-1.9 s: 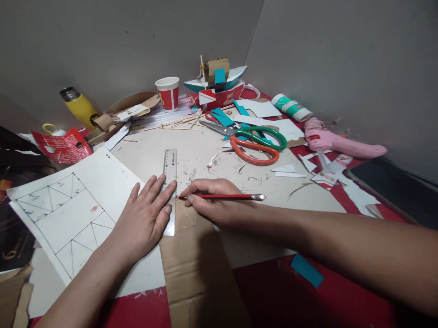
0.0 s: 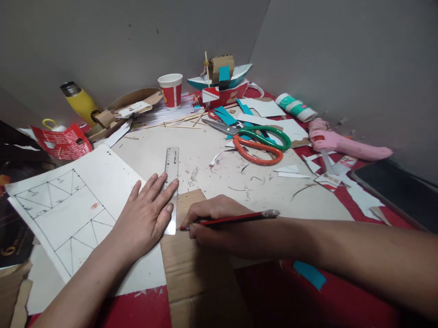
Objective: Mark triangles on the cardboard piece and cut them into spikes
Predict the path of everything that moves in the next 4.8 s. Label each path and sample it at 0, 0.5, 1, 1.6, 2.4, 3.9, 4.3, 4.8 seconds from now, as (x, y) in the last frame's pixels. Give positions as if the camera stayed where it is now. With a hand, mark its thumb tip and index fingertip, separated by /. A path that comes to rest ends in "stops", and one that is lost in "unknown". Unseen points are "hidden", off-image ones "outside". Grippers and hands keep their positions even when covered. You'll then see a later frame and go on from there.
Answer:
clear plastic ruler: (171, 189) (171, 190) (168, 188) (163, 187) (156, 175) (141, 170) (129, 154) (211, 241)
red pencil: (229, 220) (239, 200) (229, 201) (242, 192) (229, 203) (241, 195) (243, 194) (246, 178)
right hand: (197, 231)/(186, 240) (199, 210)/(190, 215) (198, 204)/(185, 203) (200, 182)/(187, 184) (192, 201)/(176, 200) (201, 180)/(186, 185) (201, 180)/(190, 180) (210, 160)/(196, 172)

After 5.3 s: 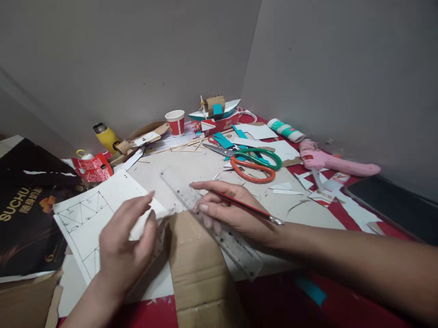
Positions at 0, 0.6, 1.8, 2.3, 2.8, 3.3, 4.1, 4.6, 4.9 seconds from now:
clear plastic ruler: (209, 223) (196, 289) (195, 282) stops
red pencil: (241, 204) (237, 224) (228, 225) (228, 225) (228, 225) (227, 225) (217, 195) (197, 210) (191, 214)
left hand: (155, 217)/(157, 197) (167, 236)/(159, 219) (188, 269)/(176, 227) (187, 273)/(175, 228) (186, 275)/(177, 228) (187, 274)/(177, 229) (195, 269)/(172, 232) stops
right hand: (197, 211)/(187, 192) (199, 220)/(184, 208) (196, 212)/(186, 204) (195, 213)/(186, 204) (195, 212)/(185, 203) (198, 211)/(185, 201) (192, 206)/(184, 205) (173, 216)/(176, 219) (171, 221)/(173, 225)

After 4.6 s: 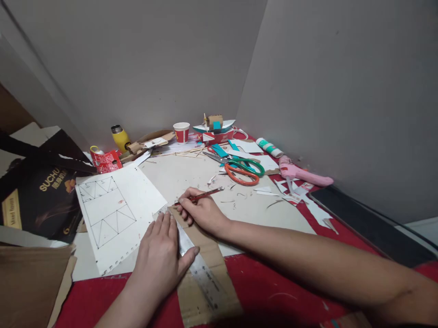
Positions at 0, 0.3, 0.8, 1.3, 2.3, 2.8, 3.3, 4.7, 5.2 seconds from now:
clear plastic ruler: (191, 257) (191, 257) (191, 257) (190, 256) (190, 253) (189, 251) (189, 251) (189, 250) (179, 248)
left hand: (193, 246)/(174, 216) (194, 246)/(175, 214) (193, 247)/(175, 216) (194, 246)/(175, 215) (194, 246)/(175, 216) (193, 246)/(174, 216) (193, 246)/(175, 215) (195, 247)/(176, 216) (183, 238)/(167, 219)
right hand: (179, 200)/(181, 204) (177, 205)/(178, 209) (175, 206)/(175, 210) (180, 208)/(181, 212) (186, 215)/(188, 217) (181, 204)/(181, 204) (178, 206)/(176, 209) (189, 219)/(191, 221) (187, 189)/(180, 189)

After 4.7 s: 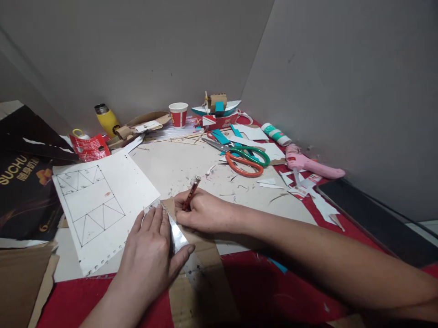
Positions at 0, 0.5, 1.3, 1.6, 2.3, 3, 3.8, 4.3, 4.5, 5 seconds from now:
clear plastic ruler: (181, 249) (170, 246) (159, 247) (150, 255) (104, 239) hidden hidden hidden hidden (84, 260)
red pencil: (191, 194) (202, 191) (168, 149) stops
brown cardboard piece with triangle marks: (194, 261) (194, 261) (194, 261) (180, 280) (169, 243) (137, 216) (105, 205) (98, 229) (104, 243) (123, 225)
scissors with orange and green handles: (232, 152) (232, 152) (232, 152) (232, 152) (232, 152) (232, 152) (227, 152) (248, 154) (245, 175) (213, 212)
left hand: (188, 245)/(167, 211) (174, 236)/(158, 214) (154, 220)/(154, 225) (155, 216)/(154, 219) (103, 198)/(114, 198) (158, 211)/(162, 202) (137, 207)/(135, 200) (129, 213)/(124, 186) (134, 226)/(132, 189) (167, 242)/(171, 200)
right hand: (181, 216)/(183, 220) (180, 182)/(172, 183) (179, 187)/(177, 181) (171, 205)/(177, 205) (183, 159)/(197, 173) (189, 149)/(188, 170) (236, 161)/(236, 155) (243, 156)/(240, 150) (224, 200)/(227, 192) (181, 247)/(201, 227)

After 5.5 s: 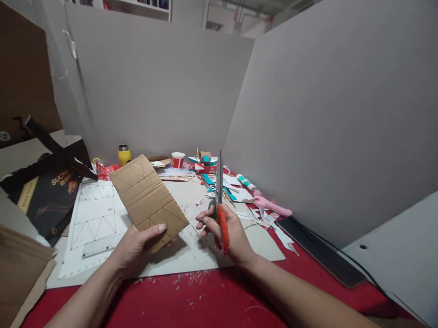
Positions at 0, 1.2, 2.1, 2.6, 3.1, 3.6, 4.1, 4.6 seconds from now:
brown cardboard piece with triangle marks: (149, 202) (142, 201) (127, 192) (131, 189) (135, 163) (131, 177) (136, 184) (137, 182)
scissors with orange and green handles: (220, 206) (206, 209) (210, 207) (208, 227) (210, 229) (212, 235) stops
left hand: (166, 224)/(166, 207) (162, 222)/(161, 209) (151, 216)/(146, 200) (150, 213)/(145, 200) (158, 197)/(144, 176) (153, 205)/(144, 184) (151, 201)/(146, 187) (155, 206)/(149, 188)
right hand: (200, 215)/(207, 214) (192, 222)/(200, 221) (210, 207)/(200, 219) (200, 239)/(206, 240) (206, 246)/(214, 244) (213, 252)/(216, 252) (210, 260)/(211, 257) (213, 254)/(213, 255)

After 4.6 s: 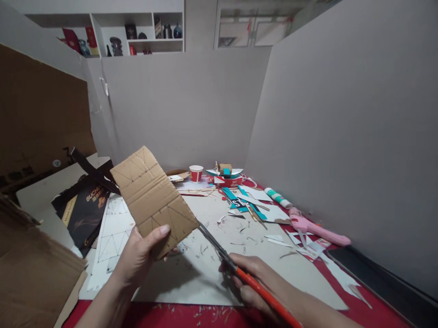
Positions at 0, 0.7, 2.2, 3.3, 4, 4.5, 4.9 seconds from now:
brown cardboard piece with triangle marks: (155, 200) (152, 193) (192, 200) (161, 180) (163, 187) (168, 190) (168, 190)
scissors with orange and green handles: (234, 267) (239, 259) (259, 236) (235, 268) (231, 268) stops
left hand: (171, 226)/(166, 206) (168, 224)/(164, 212) (206, 242)/(203, 246) (189, 217)/(184, 218) (189, 224)/(188, 226) (190, 225)/(191, 227) (190, 226)/(192, 228)
right hand: (236, 288)/(237, 288) (240, 278)/(235, 280) (238, 238)/(233, 238) (235, 295)/(239, 292) (235, 297)/(230, 294) (233, 288)/(232, 292) (233, 292)/(230, 296)

